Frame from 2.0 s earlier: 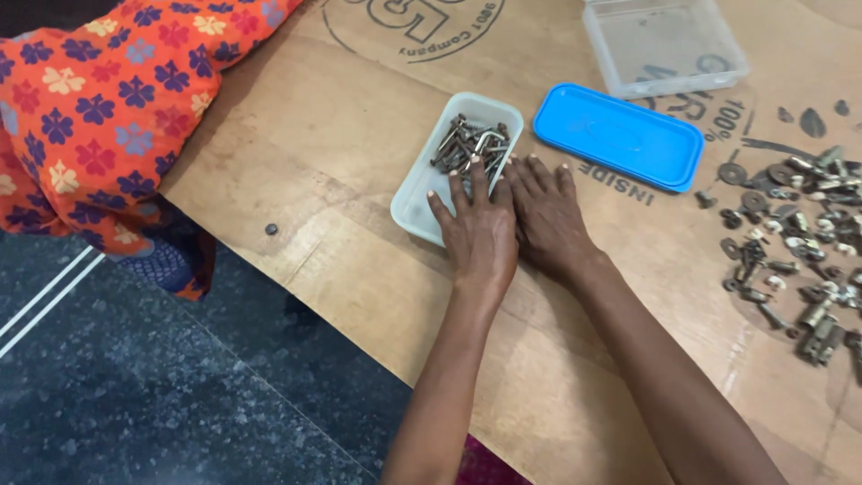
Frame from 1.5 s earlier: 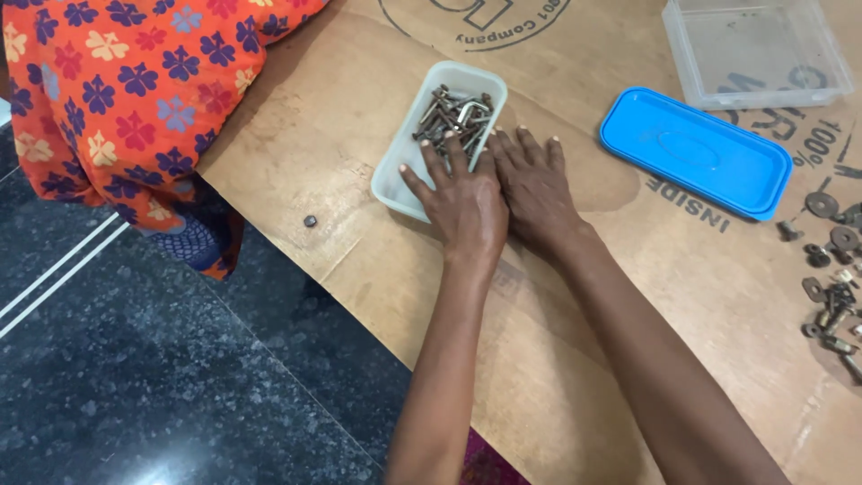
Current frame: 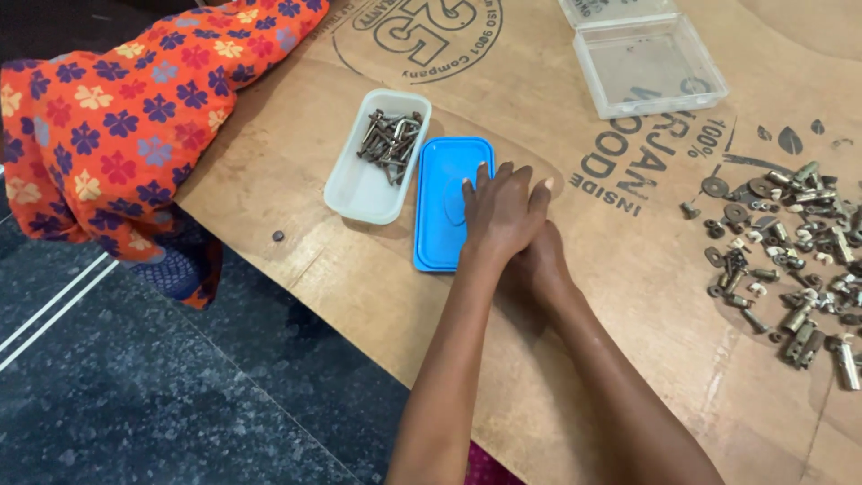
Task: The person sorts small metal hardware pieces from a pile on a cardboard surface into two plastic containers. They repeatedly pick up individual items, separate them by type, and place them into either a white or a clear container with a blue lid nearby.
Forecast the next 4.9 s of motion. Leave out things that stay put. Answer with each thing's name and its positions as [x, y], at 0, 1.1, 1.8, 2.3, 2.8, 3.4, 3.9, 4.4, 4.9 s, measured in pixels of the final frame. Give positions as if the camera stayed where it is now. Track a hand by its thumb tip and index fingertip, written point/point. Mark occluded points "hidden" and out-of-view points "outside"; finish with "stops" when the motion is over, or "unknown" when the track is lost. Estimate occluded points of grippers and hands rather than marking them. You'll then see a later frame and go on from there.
clear hinged plastic box: [642, 47] [639, 72] [628, 131] [621, 136] stops
left hand: [547, 187]/[529, 180] [629, 129]/[618, 126] [593, 185]/[585, 165] [733, 248]/[740, 227] [769, 266]/[797, 239] [743, 269]/[764, 247] [761, 255]/[794, 233] [755, 259]/[777, 244] [743, 282]/[737, 267]
right hand: [506, 235]/[506, 229] [671, 147]/[716, 102] [683, 226]/[686, 200] [747, 252]/[739, 233] outside [780, 279]/[782, 268] [808, 285]/[814, 269] [759, 327]/[773, 319] [787, 305]/[788, 294]

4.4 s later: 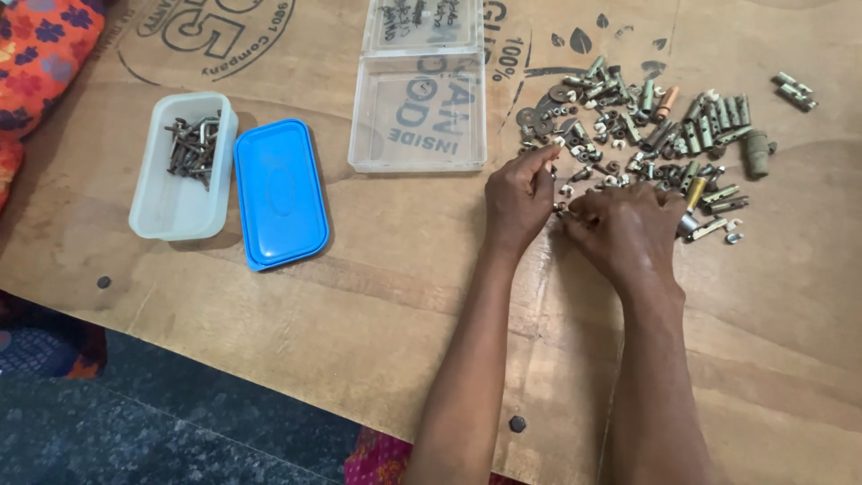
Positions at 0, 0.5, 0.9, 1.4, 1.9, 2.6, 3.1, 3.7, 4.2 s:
short silver metal sleeve: hidden hidden hidden [564, 160] [506, 118] [364, 60] [371, 73] [367, 79] hidden
left hand: [543, 165]/[556, 145] [546, 189]/[539, 176] [548, 182]/[544, 178] [563, 165]/[565, 142] [499, 129]/[502, 104] [355, 56]/[361, 52] [358, 70]/[366, 66] [359, 78]/[363, 62] [381, 64]/[381, 41]
right hand: [567, 227]/[576, 215] [586, 199]/[585, 188] [561, 189]/[561, 178] [573, 171]/[574, 154] [513, 136]/[512, 122] [376, 74]/[378, 68] [383, 83]/[379, 74] [383, 84]/[376, 71] [394, 74]/[385, 57]

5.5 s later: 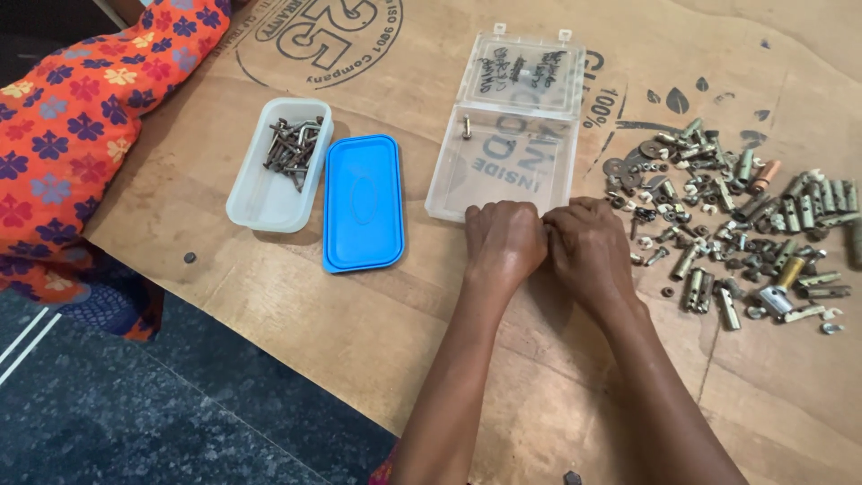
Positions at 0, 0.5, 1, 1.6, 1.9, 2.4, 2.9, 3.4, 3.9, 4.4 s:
left hand: [531, 226]/[528, 235] [560, 235]/[557, 230] [708, 239]/[721, 212] [663, 247]/[695, 224] [660, 235]/[687, 213] [684, 229]/[703, 209] [692, 251]/[699, 234] [659, 210]/[676, 183] [593, 180]/[614, 146] [626, 189]/[647, 164]
right hand: [555, 228]/[548, 219] [581, 242]/[575, 219] [746, 246]/[743, 221] [748, 245]/[746, 232] [755, 248]/[750, 235] [757, 248]/[757, 232] [738, 245]/[738, 238] [713, 245]/[705, 236] [764, 235]/[751, 217] [728, 234]/[719, 225]

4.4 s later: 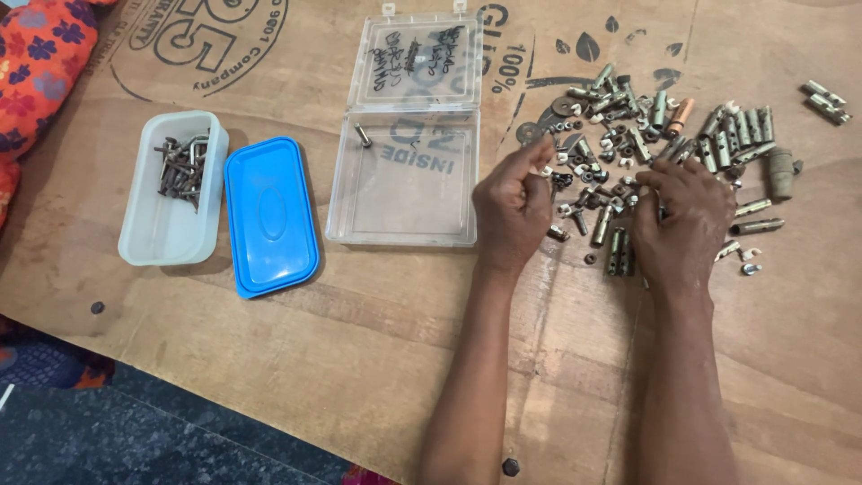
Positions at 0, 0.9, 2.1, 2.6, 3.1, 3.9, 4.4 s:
small metal fastener: hidden hidden [582, 169] [402, 135] [372, 137] [392, 139] hidden
left hand: [532, 168]/[548, 137] [584, 228]/[586, 210] [571, 167]/[580, 161] [369, 150]/[376, 126] [328, 149]/[329, 123] [376, 143]/[376, 117] [528, 155]/[530, 123]
right hand: [651, 194]/[641, 185] [797, 260]/[794, 227] [587, 173]/[588, 154] [403, 145]/[405, 129] [380, 146]/[379, 135] [393, 141]/[389, 126] [542, 166]/[540, 150]

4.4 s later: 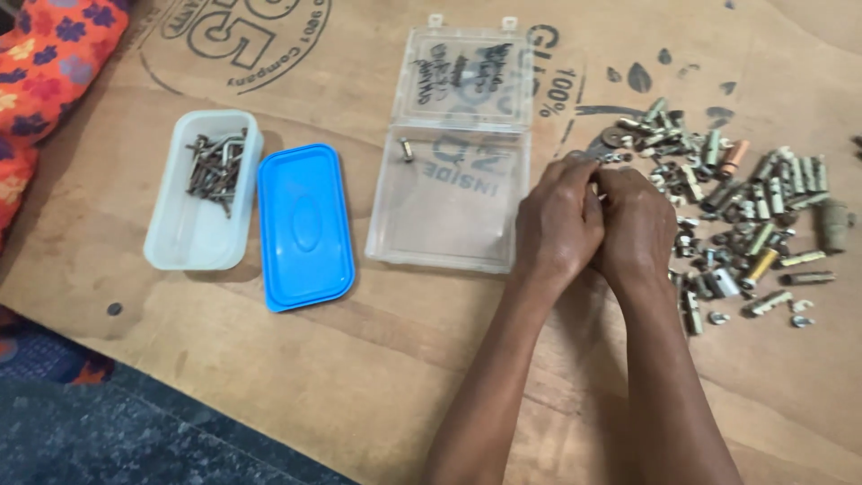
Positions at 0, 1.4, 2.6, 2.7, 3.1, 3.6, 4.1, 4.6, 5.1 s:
left hand: [589, 187]/[593, 155] [645, 219]/[668, 186] [569, 166]/[587, 131] [555, 159]/[572, 125] [554, 164]/[567, 133] [591, 184]/[605, 160] [604, 213]/[633, 214] [603, 205]/[619, 213] [708, 275]/[700, 218]
right hand: [596, 198]/[594, 180] [659, 232]/[663, 211] [775, 232]/[764, 211] [768, 230]/[755, 210] [626, 229]/[632, 205] [703, 229]/[691, 220] [749, 229]/[744, 216] [724, 250]/[726, 237] [830, 290]/[833, 273]

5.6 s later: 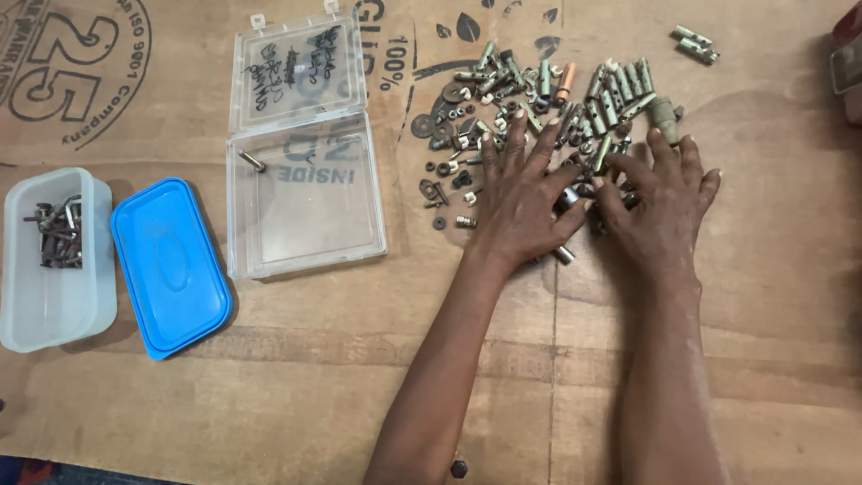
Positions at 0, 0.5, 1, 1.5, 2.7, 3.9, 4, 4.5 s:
small silver metal fitting: hidden hidden hidden hidden hidden [585, 127] [584, 129] [483, 105]
left hand: [573, 212]/[575, 171] [560, 156]/[565, 109] [570, 168]/[576, 129] [519, 124]/[529, 104] [556, 130]/[565, 113] [578, 132]/[585, 114] [575, 133]/[583, 116] [475, 121]/[476, 97]
right hand: [606, 186]/[610, 165] [590, 160]/[589, 128] [616, 144]/[633, 107] [769, 112]/[739, 116] [680, 146]/[682, 136] [611, 142]/[601, 125] [606, 143]/[598, 126] [576, 161]/[573, 153]

